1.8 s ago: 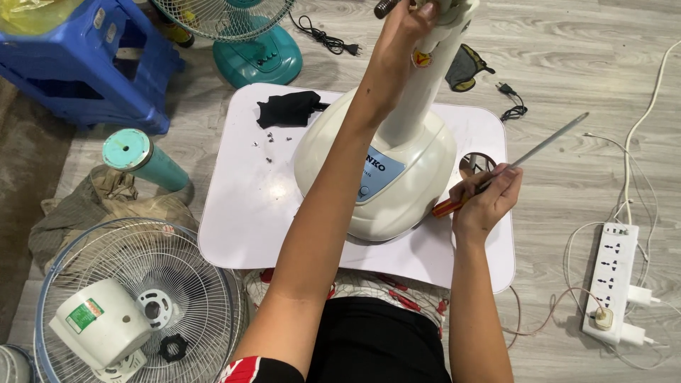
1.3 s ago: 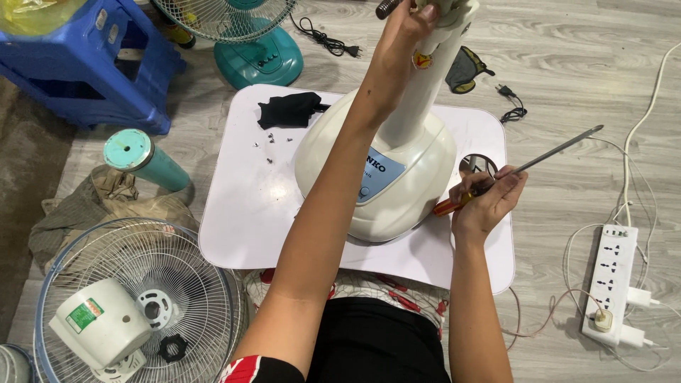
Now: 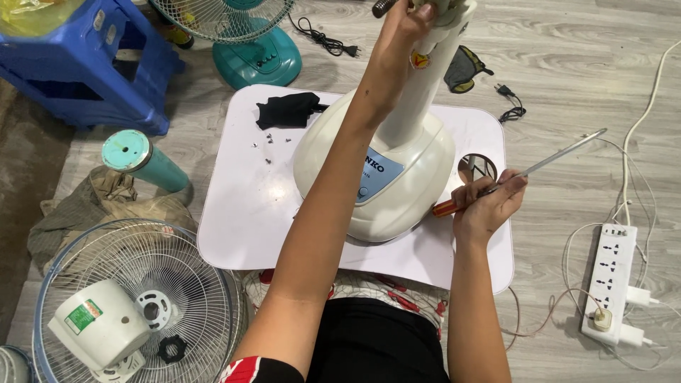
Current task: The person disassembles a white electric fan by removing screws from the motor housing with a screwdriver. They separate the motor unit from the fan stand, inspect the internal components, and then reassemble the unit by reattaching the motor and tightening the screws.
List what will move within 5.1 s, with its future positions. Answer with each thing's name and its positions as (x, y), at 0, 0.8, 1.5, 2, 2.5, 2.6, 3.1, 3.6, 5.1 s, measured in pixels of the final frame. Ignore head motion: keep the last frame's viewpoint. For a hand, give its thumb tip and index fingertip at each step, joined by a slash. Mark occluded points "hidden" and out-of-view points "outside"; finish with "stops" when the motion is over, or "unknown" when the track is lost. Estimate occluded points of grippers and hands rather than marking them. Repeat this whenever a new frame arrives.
screwdriver with red and yellow handle: (513, 177) (473, 175) outside outside outside outside outside outside (525, 114)
white Senko fan with exposed motor: (398, 126) (404, 129) (408, 126) (417, 131) (436, 129) (435, 129) (437, 126) (441, 124) (428, 124)
left hand: (425, 21)/outside (429, 25)/outside (429, 27)/outside (426, 33)/(438, 13) (371, 8)/(433, 3) outside/(437, 1) outside/(432, 3) outside/(431, 19) outside/(434, 16)
right hand: (531, 183)/(505, 175) (461, 181)/(446, 185) (615, 43)/(599, 19) outside outside outside outside outside (536, 148)/(537, 116)

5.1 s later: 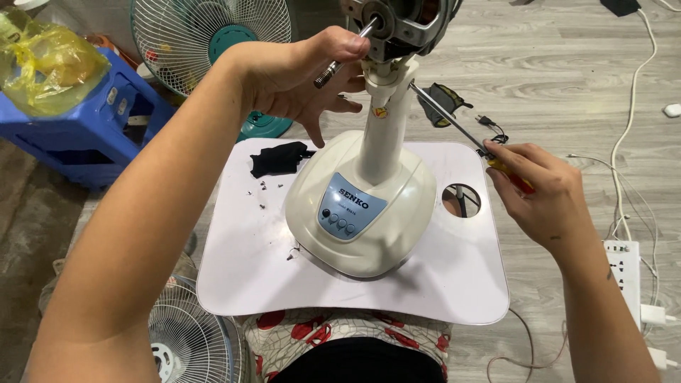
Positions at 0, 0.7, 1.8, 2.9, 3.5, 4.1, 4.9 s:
screwdriver with red and yellow handle: (476, 143) (490, 140) (493, 150) (495, 149) (495, 145) (494, 139) (487, 144)
left hand: (352, 41)/(377, 72) (351, 34)/(377, 70) (350, 37)/(380, 75) (348, 37)/(385, 69) (341, 41)/(383, 72) (340, 38)/(386, 64) (357, 89)/(374, 73)
right hand: (492, 172)/(486, 144) (524, 181)/(544, 154) (510, 188)/(525, 152) (525, 194)/(550, 161) (531, 168)/(542, 157) (526, 168)/(531, 133) (529, 166)/(513, 133)

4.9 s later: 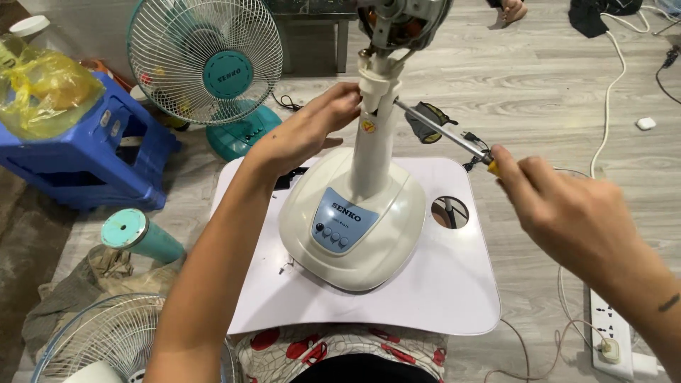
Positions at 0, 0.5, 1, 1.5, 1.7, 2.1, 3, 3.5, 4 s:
left hand: (354, 102)/(369, 87) (394, 128)/(371, 97) (394, 126)/(373, 96) (396, 125)/(373, 95) (396, 126)/(374, 96) (393, 125)/(372, 95) (395, 124)/(374, 96) stops
right hand: (517, 172)/(501, 141) (520, 162)/(497, 147) (507, 187)/(517, 154) (500, 192)/(510, 163) (508, 175)/(511, 156) (505, 177)/(519, 164) (504, 175)/(511, 153) (507, 173)/(510, 160) (511, 168)/(504, 149)

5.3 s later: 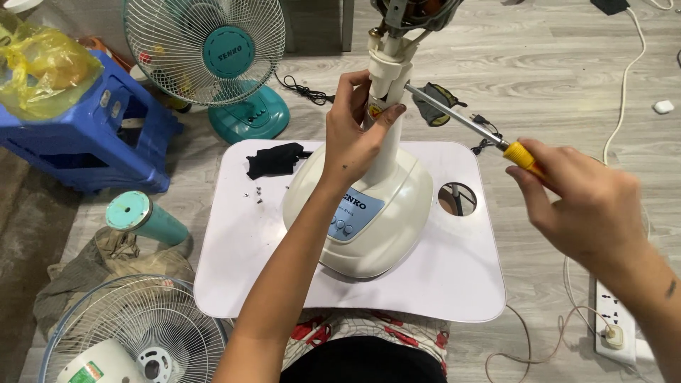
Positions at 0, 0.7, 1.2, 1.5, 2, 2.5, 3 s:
screwdriver with red and yellow handle: (492, 138) (489, 139) (465, 152) (469, 158) (476, 146) (465, 150) (471, 161)
white Senko fan with exposed motor: (379, 166) (378, 162) (375, 175) (378, 178) (377, 177) (373, 176) (374, 184)
left hand: (405, 112)/(380, 77) (401, 107)/(381, 70) (404, 111)/(393, 82) stops
right hand: (517, 164)/(523, 143) (515, 166)/(507, 131) (469, 175)/(506, 190) (471, 176)/(503, 210) (495, 171)/(509, 125) (471, 173)/(501, 191) (475, 176)/(512, 215)

